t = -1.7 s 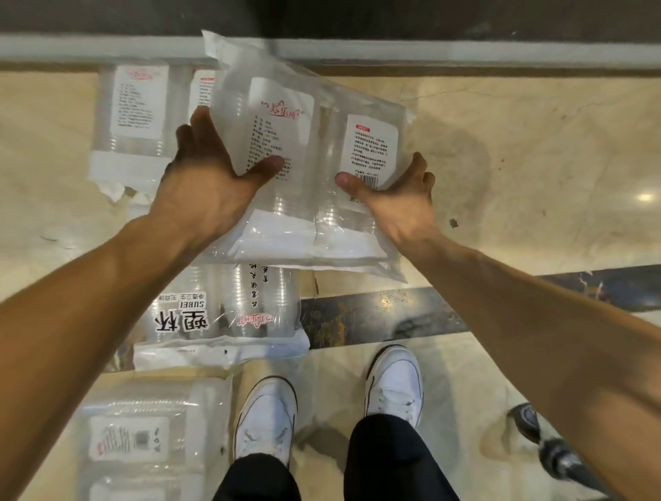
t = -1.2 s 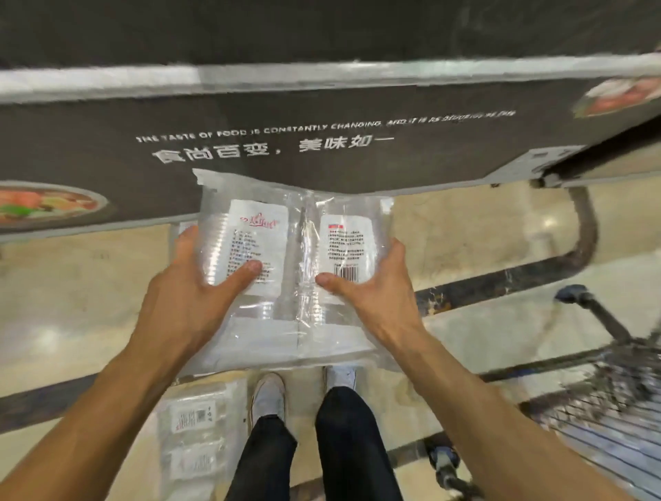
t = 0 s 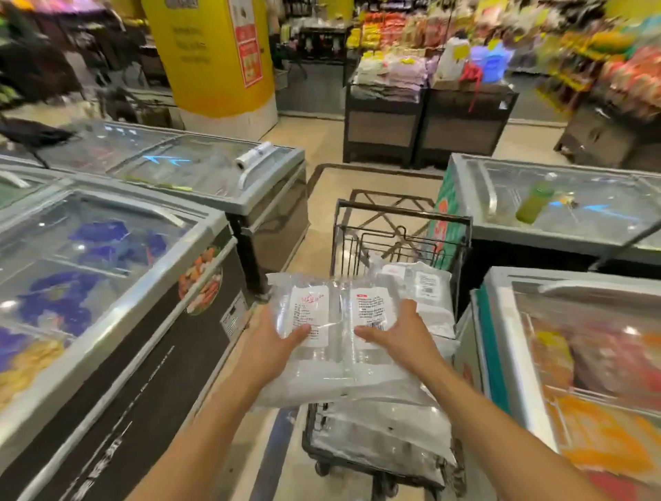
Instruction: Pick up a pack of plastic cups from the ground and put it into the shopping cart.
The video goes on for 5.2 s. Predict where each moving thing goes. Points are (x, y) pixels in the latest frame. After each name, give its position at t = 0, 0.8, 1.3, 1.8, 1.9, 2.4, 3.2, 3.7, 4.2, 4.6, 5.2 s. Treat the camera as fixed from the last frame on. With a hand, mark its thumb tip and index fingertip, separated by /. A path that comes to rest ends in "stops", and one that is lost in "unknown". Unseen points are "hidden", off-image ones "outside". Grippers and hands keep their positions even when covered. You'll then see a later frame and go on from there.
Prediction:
clear pack of plastic cups with white labels: (341, 339) (385, 383) (391, 380) stops
left hand: (311, 320)/(288, 304) (386, 351)/(365, 330) (384, 342)/(347, 322) (260, 335)/(216, 308) (209, 364)/(156, 338) outside outside outside outside outside outside
right hand: (353, 328)/(392, 308) (421, 360)/(464, 351) (424, 348)/(472, 344) (284, 324)/(294, 282) (240, 342)/(249, 293) outside outside outside outside outside outside

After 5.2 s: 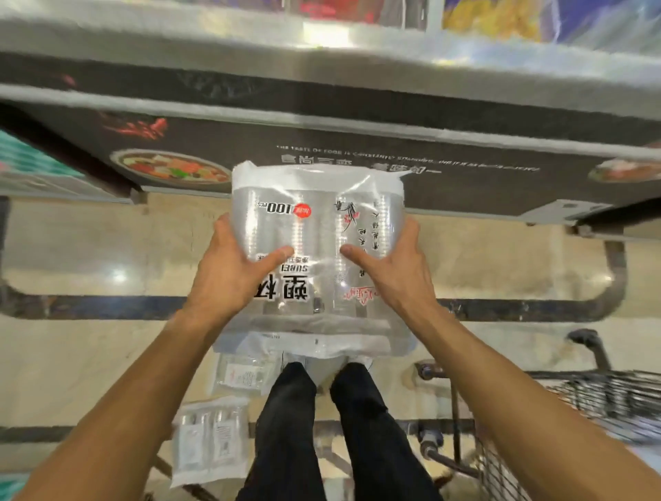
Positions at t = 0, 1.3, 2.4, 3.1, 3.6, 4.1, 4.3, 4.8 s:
plastic cup pack with large black lettering: (315, 258) outside outside outside stops

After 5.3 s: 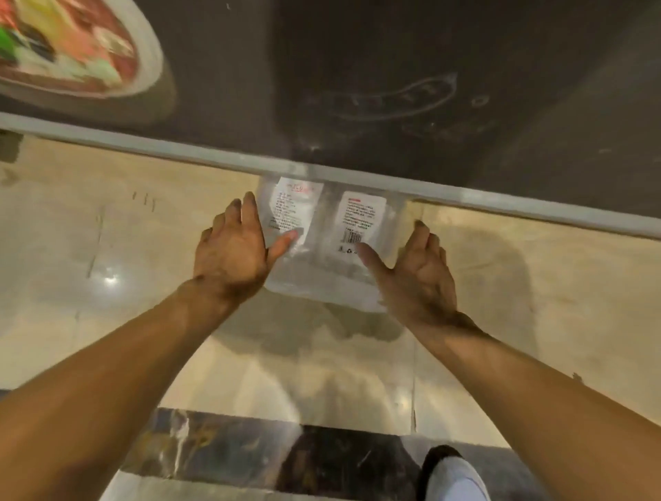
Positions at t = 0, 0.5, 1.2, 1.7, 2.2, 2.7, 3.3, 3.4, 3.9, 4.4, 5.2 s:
left hand: (299, 224)/(245, 194) (299, 223)/(260, 209) unknown
right hand: (357, 244)/(412, 228) (338, 243)/(398, 224) unknown

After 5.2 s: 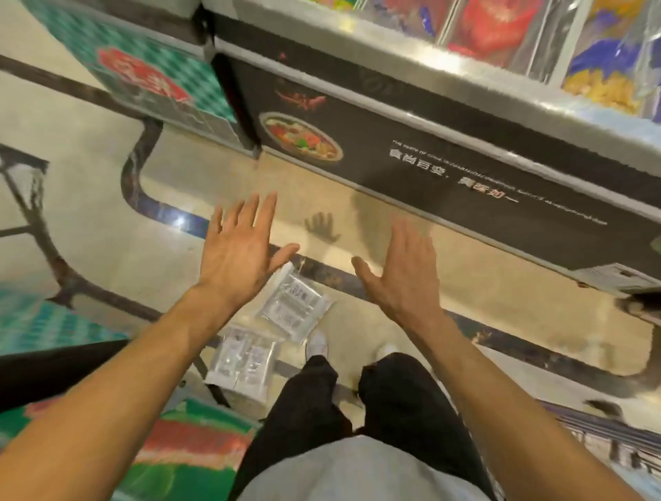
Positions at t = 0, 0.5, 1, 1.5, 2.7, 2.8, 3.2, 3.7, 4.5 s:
clear pack of plastic cups with white labels: (294, 305) (294, 305) (288, 302) (288, 302) (435, 201) (536, 216) outside outside outside
left hand: (294, 242)/(266, 197) (271, 287)/(247, 277) (286, 312)/(263, 313) (285, 309)/(258, 316) (430, 164)/(374, 120) (536, 174)/(470, 116) outside outside outside
right hand: (357, 253)/(395, 216) (293, 281)/(300, 256) (296, 297)/(301, 277) (295, 300)/(304, 273) (471, 193)/(528, 192) (581, 211)/(647, 222) outside outside outside

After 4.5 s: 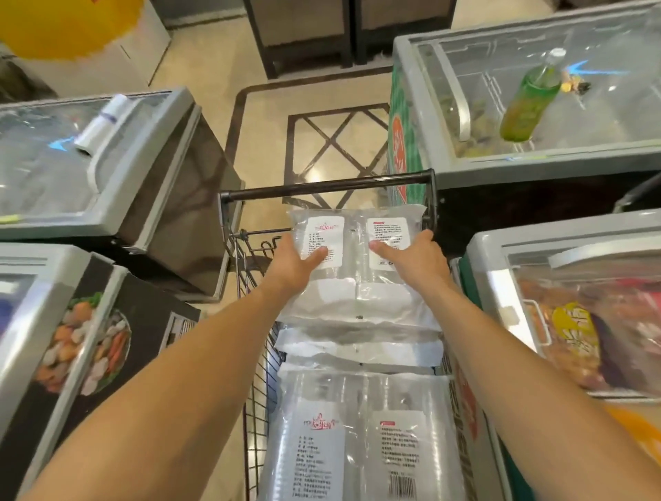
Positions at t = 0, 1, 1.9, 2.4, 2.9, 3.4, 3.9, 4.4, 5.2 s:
clear pack of plastic cups with white labels: (356, 265) (350, 244) stops
left hand: (325, 246)/(291, 234) (19, 318)/outside unknown
right hand: (371, 240)/(422, 234) (70, 301)/(126, 222) unknown

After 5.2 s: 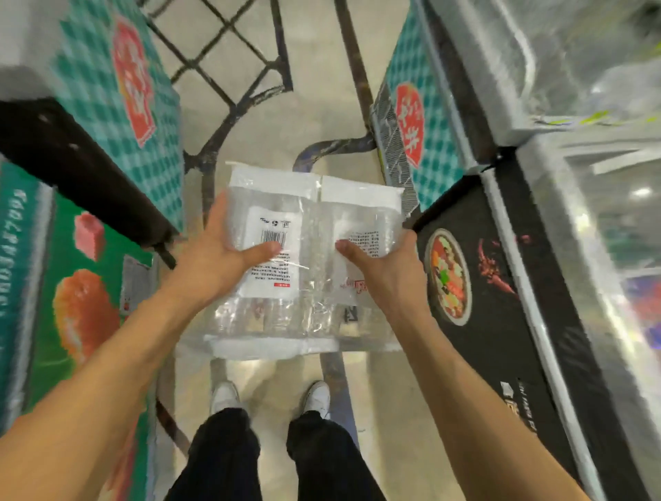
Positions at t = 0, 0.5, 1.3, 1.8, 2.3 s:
clear pack of plastic cups with white labels: (308, 263) (575, 304) hidden hidden hidden
left hand: (286, 244)/(244, 189) (641, 245)/(646, 143) unknown
right hand: (342, 239)/(392, 235) outside unknown

